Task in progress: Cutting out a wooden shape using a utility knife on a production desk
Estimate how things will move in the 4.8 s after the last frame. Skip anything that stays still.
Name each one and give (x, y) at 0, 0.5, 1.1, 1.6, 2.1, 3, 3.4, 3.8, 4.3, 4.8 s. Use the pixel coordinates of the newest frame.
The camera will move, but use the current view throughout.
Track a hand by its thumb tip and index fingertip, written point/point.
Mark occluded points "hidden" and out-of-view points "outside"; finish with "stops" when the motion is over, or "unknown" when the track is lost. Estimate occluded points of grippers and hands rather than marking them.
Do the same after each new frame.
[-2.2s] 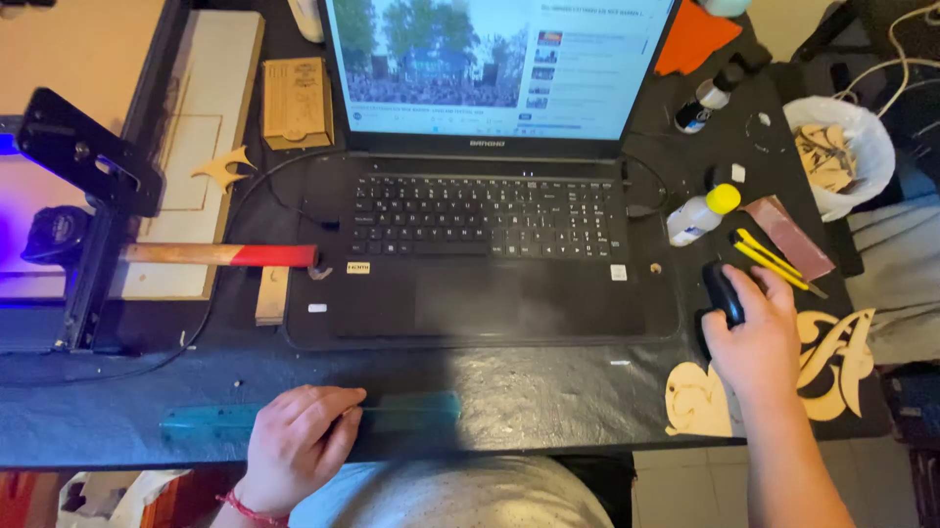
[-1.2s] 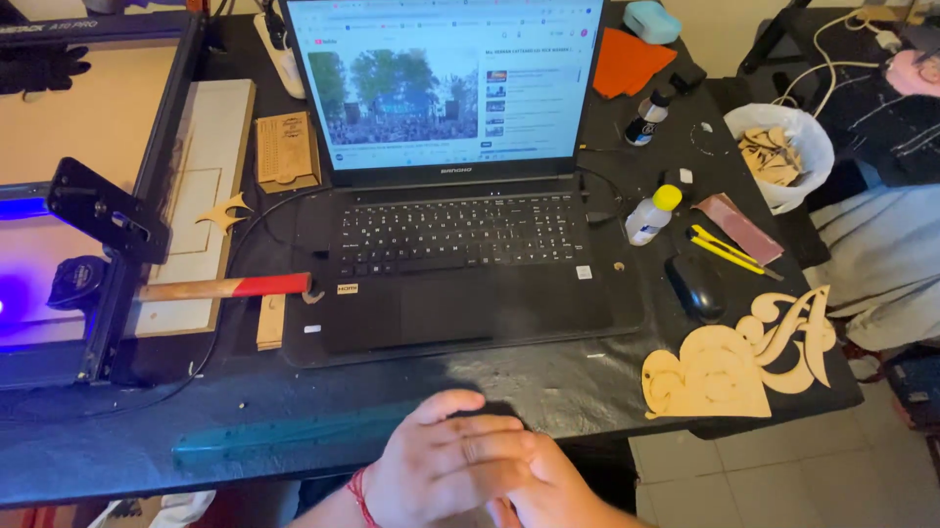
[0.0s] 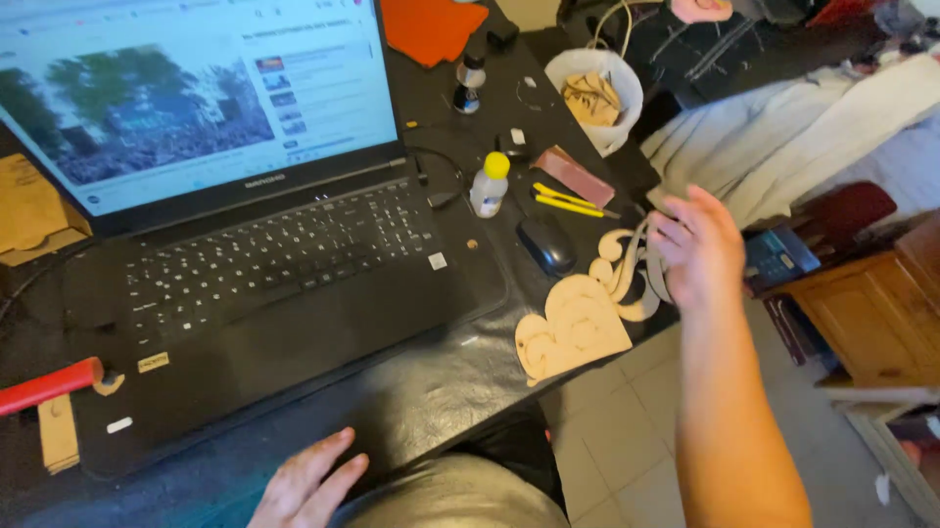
B-shaped plywood cutout: (574, 331) (574, 331) (525, 383) (401, 415) (389, 416) (391, 418) (399, 417) (405, 434) stops
yellow utility knife: (570, 201) (570, 201) (570, 201) (570, 201) (571, 198) (654, 238) (572, 398) (557, 406) (454, 403) (450, 396)
left hand: outside/(363, 460) (499, 439)/(504, 402) (466, 475)/(471, 432) outside outside (359, 519)/(364, 498) (404, 474)/(422, 452) (400, 517)/(414, 510) (376, 507)/(400, 490) (375, 507)/(398, 489)
right hand: (686, 207)/(690, 190) (666, 351)/(661, 333) (573, 405)/(590, 396) (480, 449)/(464, 420) (601, 220)/(590, 199) (681, 271)/(661, 278) (536, 408)/(528, 396) (512, 418)/(508, 400) (399, 449)/(397, 439) (388, 440)/(394, 434)

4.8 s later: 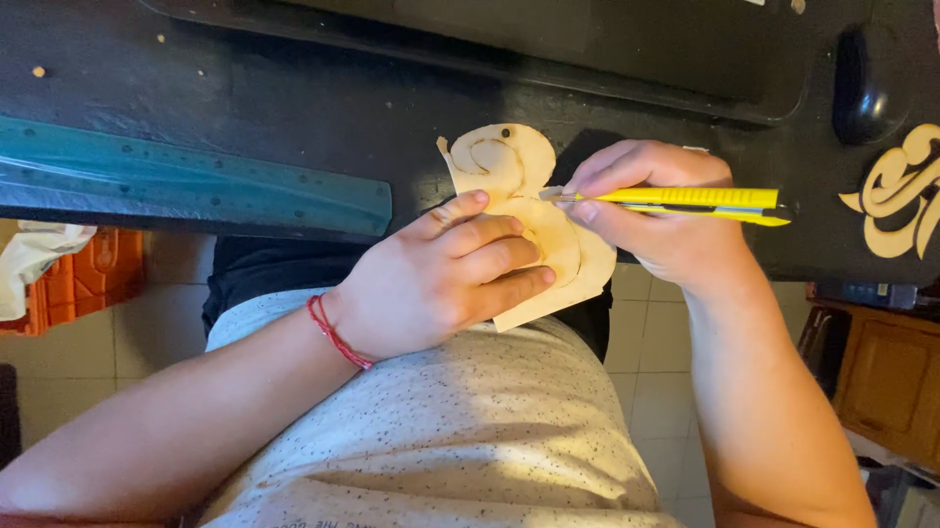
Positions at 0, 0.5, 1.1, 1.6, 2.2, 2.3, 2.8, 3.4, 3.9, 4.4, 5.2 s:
yellow utility knife: (671, 201) (669, 206) (668, 217) (668, 218) (673, 228) (672, 228) (673, 235) (675, 254) (679, 255) (674, 245) (671, 254)
right hand: (568, 207)/(586, 204) (570, 208)/(583, 203) (569, 213)/(581, 209) (572, 215)/(581, 207) (578, 219)/(591, 213) (579, 221)/(591, 215) (583, 223)/(595, 218) (591, 229)/(609, 233) (594, 235)/(608, 238) (585, 228)/(606, 229) (590, 232)/(609, 237)

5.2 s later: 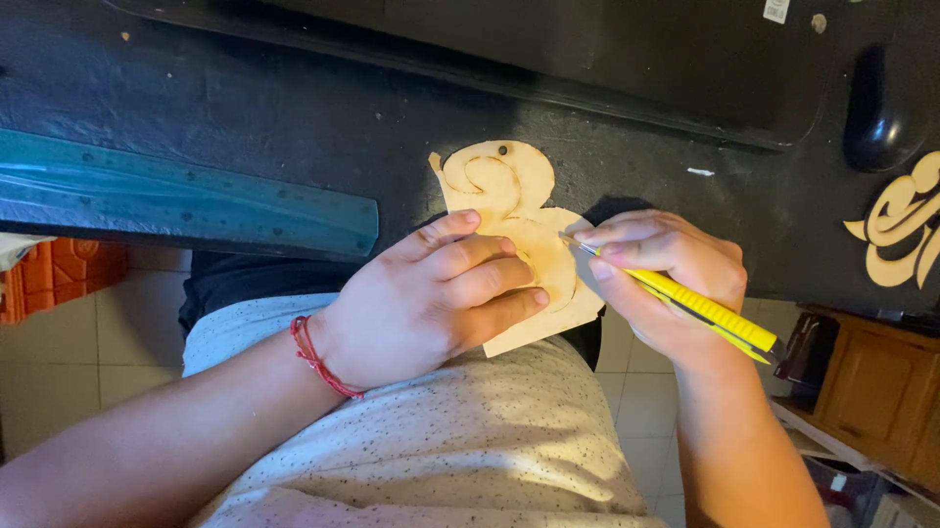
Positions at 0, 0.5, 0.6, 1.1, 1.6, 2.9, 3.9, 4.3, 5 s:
B-shaped plywood cutout: (520, 243) (521, 246) (524, 251) (573, 392) (547, 411) (556, 449) (562, 410) (541, 358) (529, 359)
yellow utility knife: (674, 293) (702, 291) (738, 272) (720, 315) (699, 376) (721, 443) (736, 379) (672, 394) (667, 408)
left hand: (511, 301)/(544, 297) (511, 305)/(544, 298) (508, 310)/(540, 307) (492, 463)/(542, 468) (569, 403)/(588, 358) (562, 403)/(484, 419) (560, 420)/(583, 393) (544, 407)/(575, 377) (541, 438)/(576, 397)
right hand: (589, 260)/(608, 267) (618, 261)/(637, 260) (661, 253)/(674, 242) (659, 328)/(610, 298) (620, 372)/(625, 376) (617, 408)/(598, 379) (662, 366)/(650, 398) (600, 394)/(577, 386) (593, 436)/(574, 424)

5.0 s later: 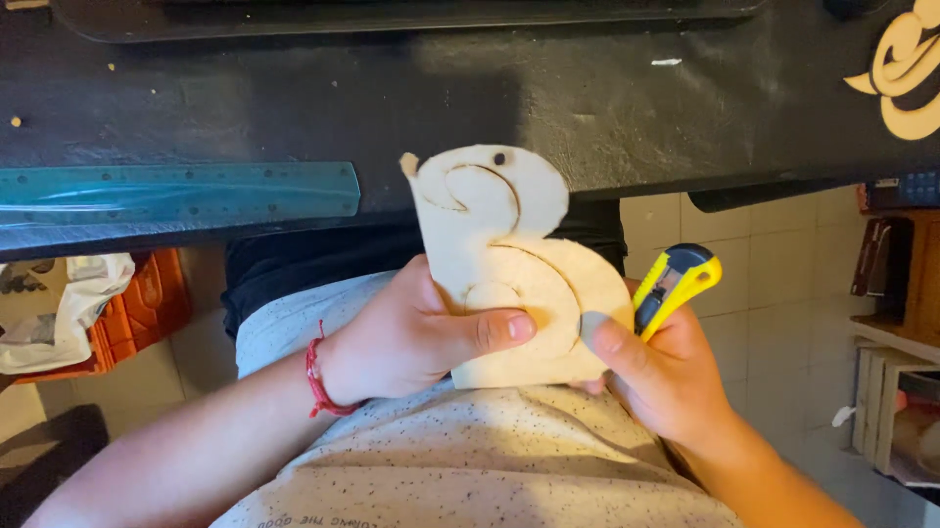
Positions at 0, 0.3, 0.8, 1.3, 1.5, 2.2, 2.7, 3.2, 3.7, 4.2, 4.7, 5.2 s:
B-shaped plywood cutout: (514, 274) (505, 259) (539, 165) (484, 168) (505, 210) (565, 295) (566, 343) (566, 346) (576, 328) (578, 184) (515, 212) (539, 176)
yellow utility knife: (664, 296) (662, 314) (667, 233) (621, 216) (705, 206) (758, 300) (789, 293) (788, 311) (830, 341) (763, 241) (705, 258) (704, 199)
left hand: (526, 331)/(561, 295) (523, 308)/(550, 277) (477, 299)/(424, 303) (442, 267)/(455, 260) (427, 303)/(457, 293) (528, 268)/(534, 253) (541, 321)/(552, 307) (559, 324)/(554, 324) (552, 350)/(570, 322) (448, 334)/(503, 337) (494, 319)/(532, 276) (481, 275)/(496, 234)
right hand: (593, 337)/(580, 335) (576, 338)/(584, 356) (586, 255)/(606, 278) (587, 214)/(587, 251) (653, 220)/(609, 202) (649, 299)/(630, 279) (662, 328)/(612, 272) (645, 324)/(624, 287) (715, 346)/(656, 292) (638, 280)/(648, 278) (604, 277)/(590, 265) (645, 218)/(621, 199)

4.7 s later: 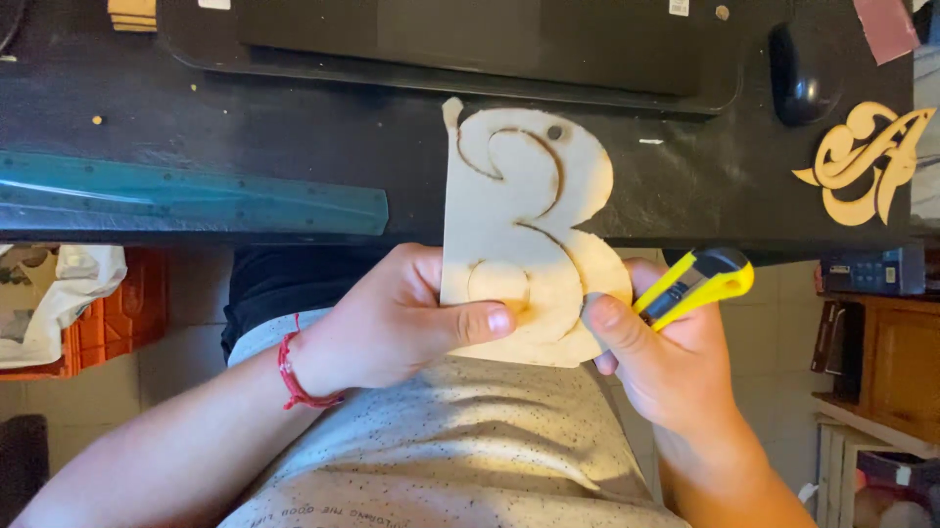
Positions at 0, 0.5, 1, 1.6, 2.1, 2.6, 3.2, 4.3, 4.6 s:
B-shaped plywood cutout: (529, 242) (550, 215) (536, 218) (513, 218) (491, 196) (491, 200) (482, 197) (506, 205) (505, 205)
yellow utility knife: (681, 295) (681, 248) (640, 230) (719, 237) (701, 239) (661, 249) (612, 224) (608, 179) (607, 178)
left hand: (507, 326)/(539, 296) (494, 292)/(508, 260) (449, 264)/(462, 229) (457, 262)/(477, 263) (511, 262)/(511, 267) (468, 263)/(457, 221) (477, 254)/(505, 254) (455, 244)/(489, 229) (455, 242)/(488, 229)
right hand: (598, 302)/(585, 296) (633, 259)/(613, 244) (583, 248)/(591, 216) (701, 212)/(643, 211) (667, 227)/(656, 201) (578, 237)/(581, 217) (552, 217)/(549, 205) (519, 196)/(521, 186) (521, 196)/(521, 188)

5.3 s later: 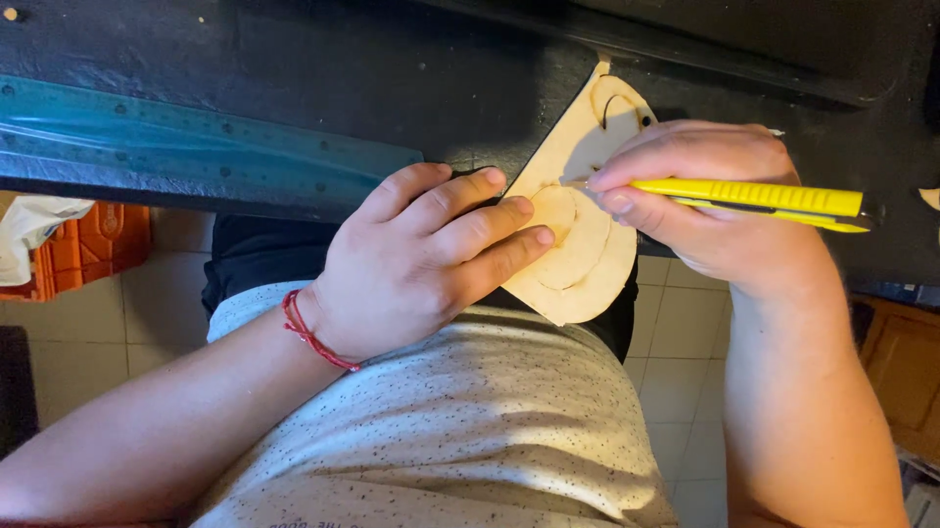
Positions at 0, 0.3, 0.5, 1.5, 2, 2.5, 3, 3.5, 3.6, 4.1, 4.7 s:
B-shaped plywood cutout: (579, 202) (578, 201) (578, 201) (574, 203) (576, 201) (577, 200) (580, 203) (599, 256) (646, 280) (600, 334) (592, 343)
yellow utility knife: (723, 199) (725, 202) (728, 202) (717, 217) (725, 223) (725, 228) (763, 229) (753, 384) (775, 396) (725, 471) (713, 478)
left hand: (503, 250)/(551, 233) (505, 249)/(551, 232) (502, 248)/(549, 231) (524, 261)/(549, 233) (523, 256)/(549, 232) (526, 253)/(551, 231) (525, 253)/(553, 231) (521, 303)/(558, 299) (545, 327)/(590, 336) (570, 362)/(582, 331) (563, 358)/(561, 363)
right hand: (600, 195)/(597, 190) (603, 195)/(600, 189) (603, 195)/(601, 191) (602, 196)/(600, 197) (610, 193)/(603, 198) (613, 189)/(607, 199) (641, 192)/(632, 195) (715, 331)/(712, 303) (729, 358)/(707, 322) (604, 374)/(673, 374) (595, 383)/(660, 378)

